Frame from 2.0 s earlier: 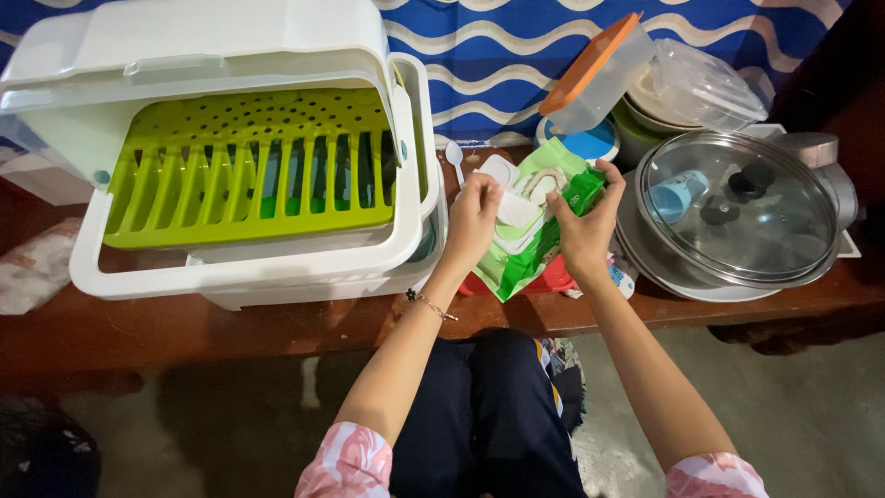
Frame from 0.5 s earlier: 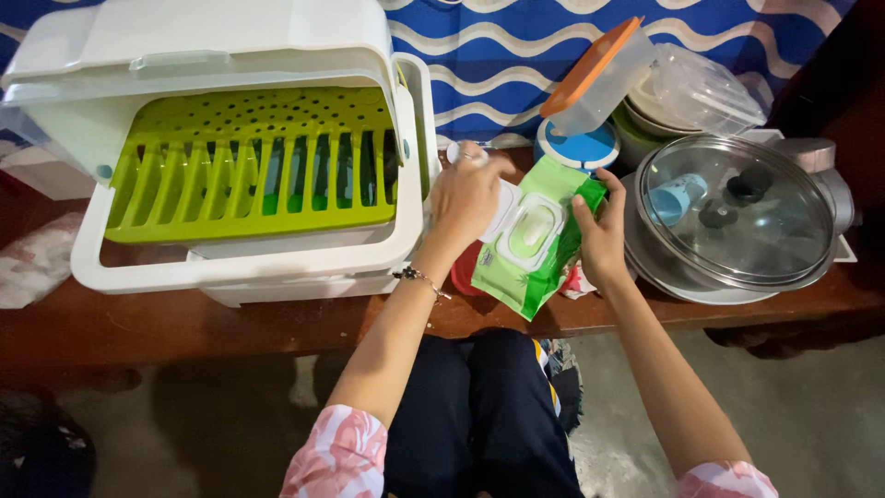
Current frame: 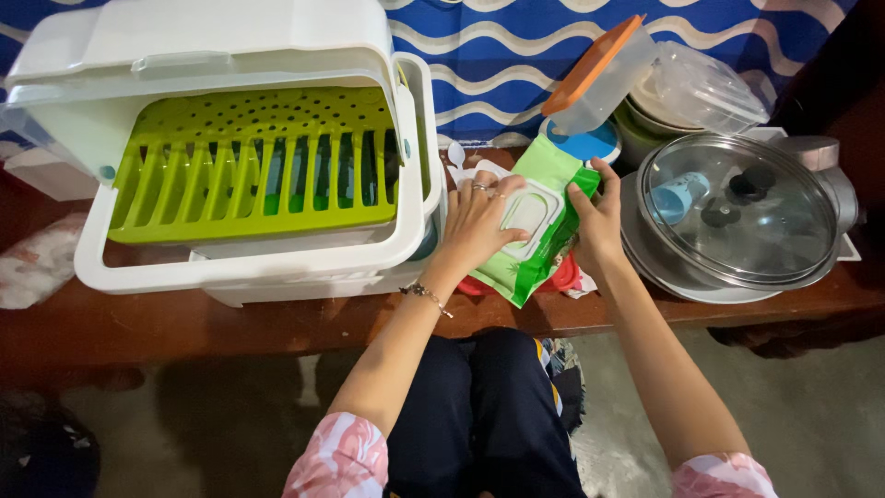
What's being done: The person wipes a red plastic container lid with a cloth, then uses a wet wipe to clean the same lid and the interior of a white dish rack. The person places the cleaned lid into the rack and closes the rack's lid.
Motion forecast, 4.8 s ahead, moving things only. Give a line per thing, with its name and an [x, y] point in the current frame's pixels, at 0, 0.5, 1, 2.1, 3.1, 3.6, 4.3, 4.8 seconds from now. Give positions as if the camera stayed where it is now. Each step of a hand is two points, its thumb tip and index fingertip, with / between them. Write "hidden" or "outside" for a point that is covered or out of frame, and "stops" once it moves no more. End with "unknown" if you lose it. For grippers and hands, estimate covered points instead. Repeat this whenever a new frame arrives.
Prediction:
green wet wipes pack: [534, 224] [518, 176] [501, 169] stops
white wet wipe: [465, 176] [485, 214] [514, 236] [557, 269] [569, 266] [546, 260] [510, 257] [504, 272]
plastic container with red lid: [484, 284] [484, 284] [484, 284] [509, 276] [500, 300] [507, 306] [501, 378] [501, 378]
left hand: [526, 239]/[519, 185] [477, 193]/[470, 168] [504, 217]/[513, 182] [472, 261]/[454, 247] [452, 263]/[446, 249] [486, 261]/[468, 246] [461, 225]/[459, 209] [504, 261]/[511, 214]
right hand: [574, 188]/[595, 163] [550, 171]/[582, 171] [520, 230]/[510, 217] [572, 279]/[564, 251] [594, 261]/[579, 246] [557, 270]/[570, 221] [546, 282]/[544, 246] [542, 273]/[517, 262]

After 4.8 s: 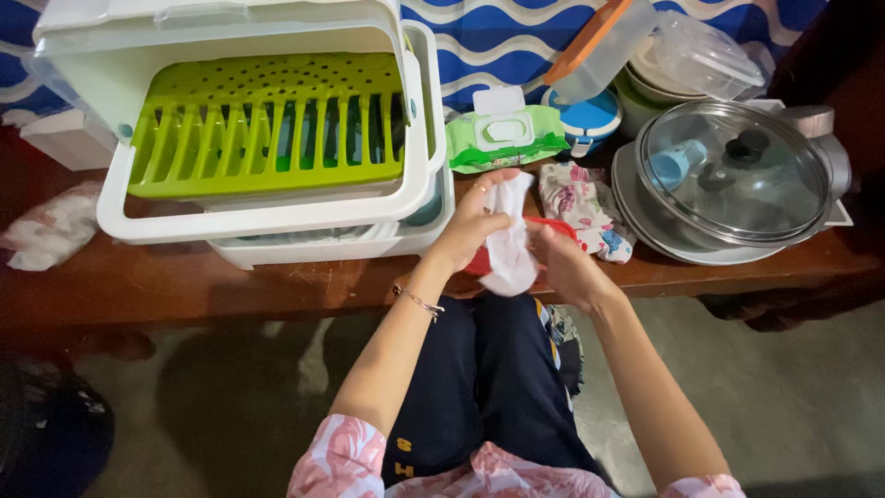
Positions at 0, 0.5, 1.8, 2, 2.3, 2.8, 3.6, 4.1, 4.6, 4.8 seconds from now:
white wet wipe: [509, 235] [530, 248] [525, 232] [519, 231] [526, 237] [536, 235] [507, 235] [493, 259] [482, 257] [481, 256]
plastic container with red lid: [532, 243] [532, 243] [532, 243] [532, 243] [532, 243] [513, 245] [526, 268] [493, 300] [510, 307] [507, 308]
left hand: [508, 223]/[515, 179] [499, 217]/[471, 203] [478, 203]/[501, 187] [475, 196]/[497, 179] [507, 225]/[507, 184] [474, 242]/[459, 237] [468, 250]/[470, 228] [434, 264]/[439, 250] [454, 255]/[463, 242] [454, 255]/[464, 243]
right hand: [545, 235]/[521, 227] [543, 215]/[538, 209] [589, 230]/[563, 228] [585, 235]/[557, 230] [555, 225]/[561, 211] [528, 269]/[525, 242] [498, 267]/[498, 240] [502, 302]/[486, 262] [481, 293]/[481, 252] [478, 292]/[479, 254]

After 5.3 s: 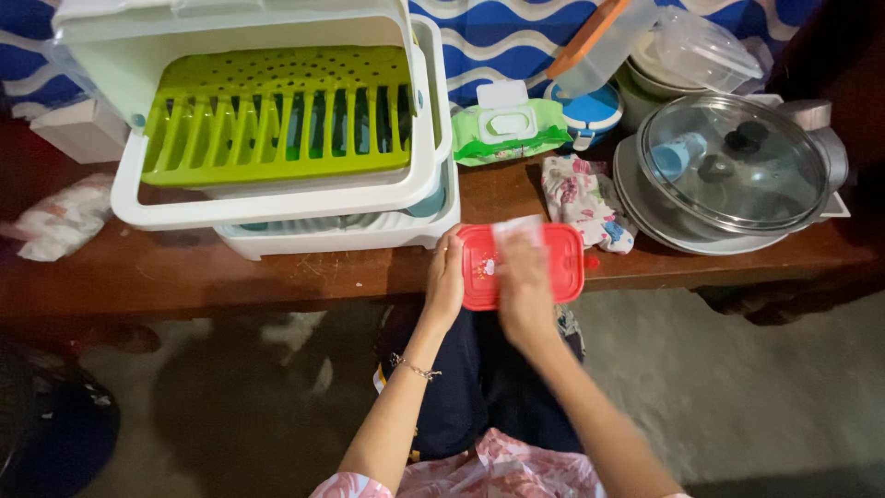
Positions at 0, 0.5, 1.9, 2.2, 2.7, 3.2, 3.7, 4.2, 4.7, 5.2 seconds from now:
white wet wipe: [519, 232] [483, 278] [557, 243] [502, 224] [567, 173] [509, 234] [587, 207] [531, 188] [504, 199] [593, 156]
plastic container with red lid: [520, 266] [522, 268] [510, 260] [532, 260] [515, 218] [541, 210] [537, 233] [524, 209] [535, 205] [523, 191]
left hand: [452, 237]/[466, 226] [447, 236]/[472, 233] [449, 231]/[458, 223] [471, 225]/[480, 218] [436, 197]/[453, 187] [447, 190]/[470, 186] [499, 224]/[492, 202] [486, 212]/[465, 203] [473, 202]/[478, 200] [464, 198]/[489, 200]
right hand: [503, 269]/[503, 234] [490, 321]/[478, 284] [539, 277]/[551, 243] [492, 269]/[496, 235] [553, 207]/[560, 167] [528, 273]/[506, 249] [579, 209]/[581, 198] [517, 249]/[528, 203] [511, 254]/[500, 213] [565, 206]/[582, 163]

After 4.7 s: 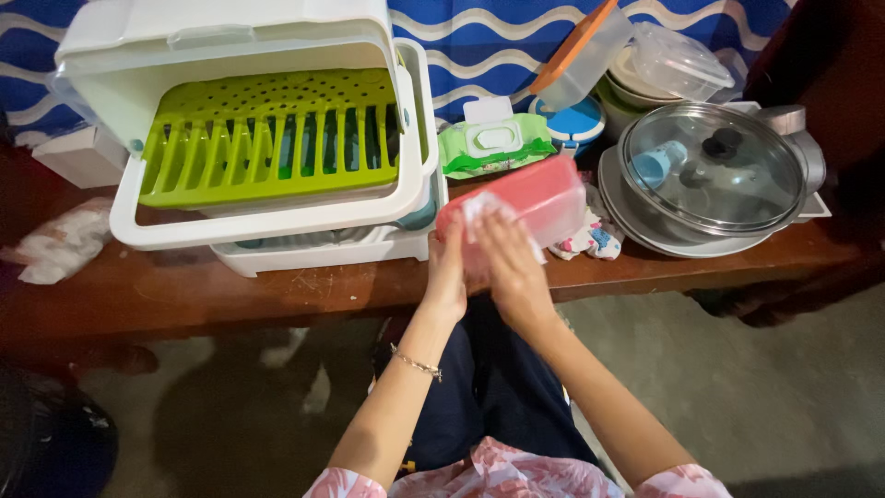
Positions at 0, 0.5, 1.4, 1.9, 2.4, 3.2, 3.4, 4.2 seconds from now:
white wet wipe: [484, 210] [566, 166] [563, 208] [559, 209] [560, 178] [591, 242] [592, 254] [599, 263]
plastic container with red lid: [514, 214] [502, 201] [512, 195] [502, 193] [478, 192] [501, 244] [502, 249] [519, 254]
left hand: [455, 213]/[461, 212] [446, 210]/[472, 211] [452, 215]/[479, 207] [437, 212]/[474, 213] [411, 212]/[418, 199] [454, 308]/[448, 258] [454, 306]/[447, 262] [473, 314]/[476, 263]
right hand: [494, 262]/[480, 223] [543, 215]/[555, 174] [533, 228]/[563, 209] [563, 197]/[558, 178] [555, 195]/[563, 159] [582, 198]/[550, 195] [569, 226]/[545, 208] [583, 236]/[564, 217]

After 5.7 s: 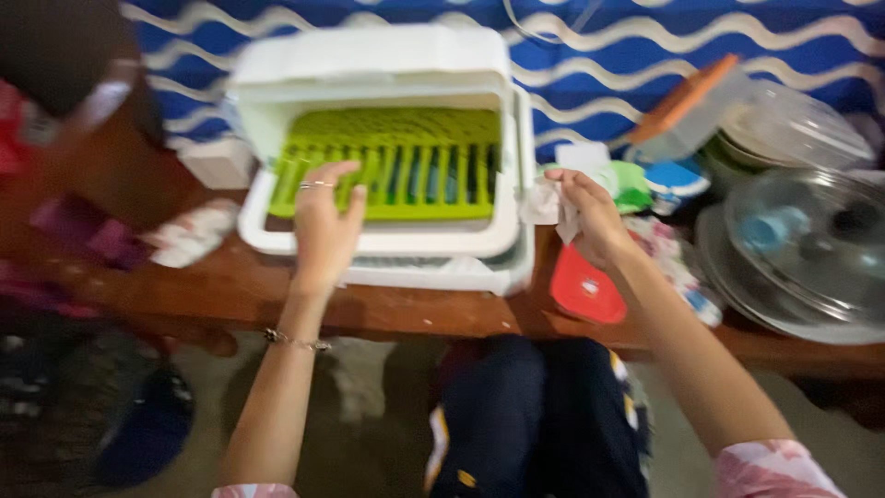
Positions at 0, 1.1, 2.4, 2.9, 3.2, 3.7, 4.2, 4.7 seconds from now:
white wet wipe: [549, 205] hidden hidden [678, 244] [669, 265] [717, 284] [633, 227] [570, 208]
white dish rack cover with clear hinged lid: [373, 111] [380, 116] [574, 157] [572, 163] [573, 187] [568, 202] [565, 204] [556, 202]
left hand: [361, 191]/[353, 167] [256, 198]/[246, 185] [426, 239]/[403, 215] [460, 139]/[445, 94] [485, 195]/[475, 116] [465, 256]/[454, 192] [457, 258]/[437, 206] [451, 264]/[435, 212]
right hand: [563, 185]/[550, 175] [515, 167]/[513, 148] [684, 229]/[686, 220] [669, 235]/[674, 221] [657, 259]/[660, 246] [714, 276]/[738, 271] [571, 258]/[616, 219] [531, 262]/[553, 208]

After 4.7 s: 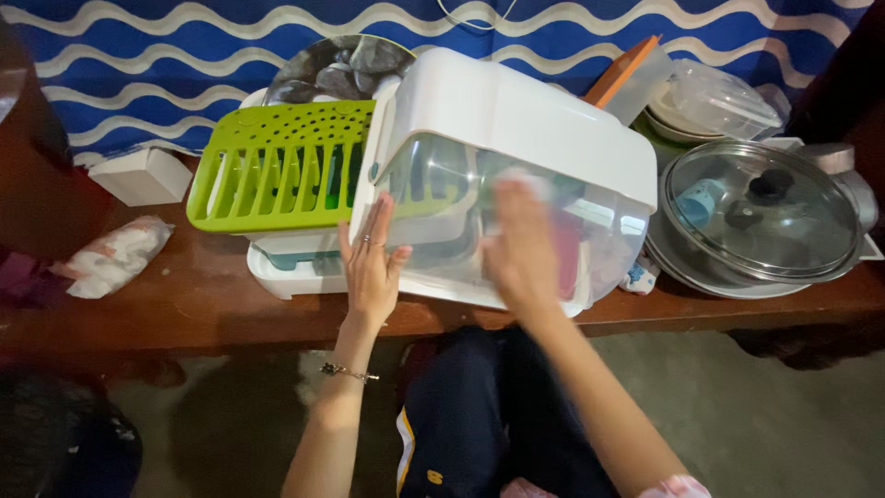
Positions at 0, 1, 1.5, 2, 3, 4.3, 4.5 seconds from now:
white wet wipe: [520, 184] [435, 214] [402, 205] [615, 220] [647, 176] [452, 39] [455, 44]
left hand: [408, 250]/[387, 199] [404, 255]/[380, 212] [401, 255]/[383, 214] [398, 258]/[377, 213] [394, 256]/[378, 214] [446, 215]/[400, 152] [444, 215]/[396, 153]
right hand: [487, 241]/[504, 185] [410, 273]/[414, 210] [386, 264]/[381, 208] [573, 251]/[610, 209] [595, 187]/[618, 159] [414, 79]/[424, 30] [429, 103]/[440, 51]

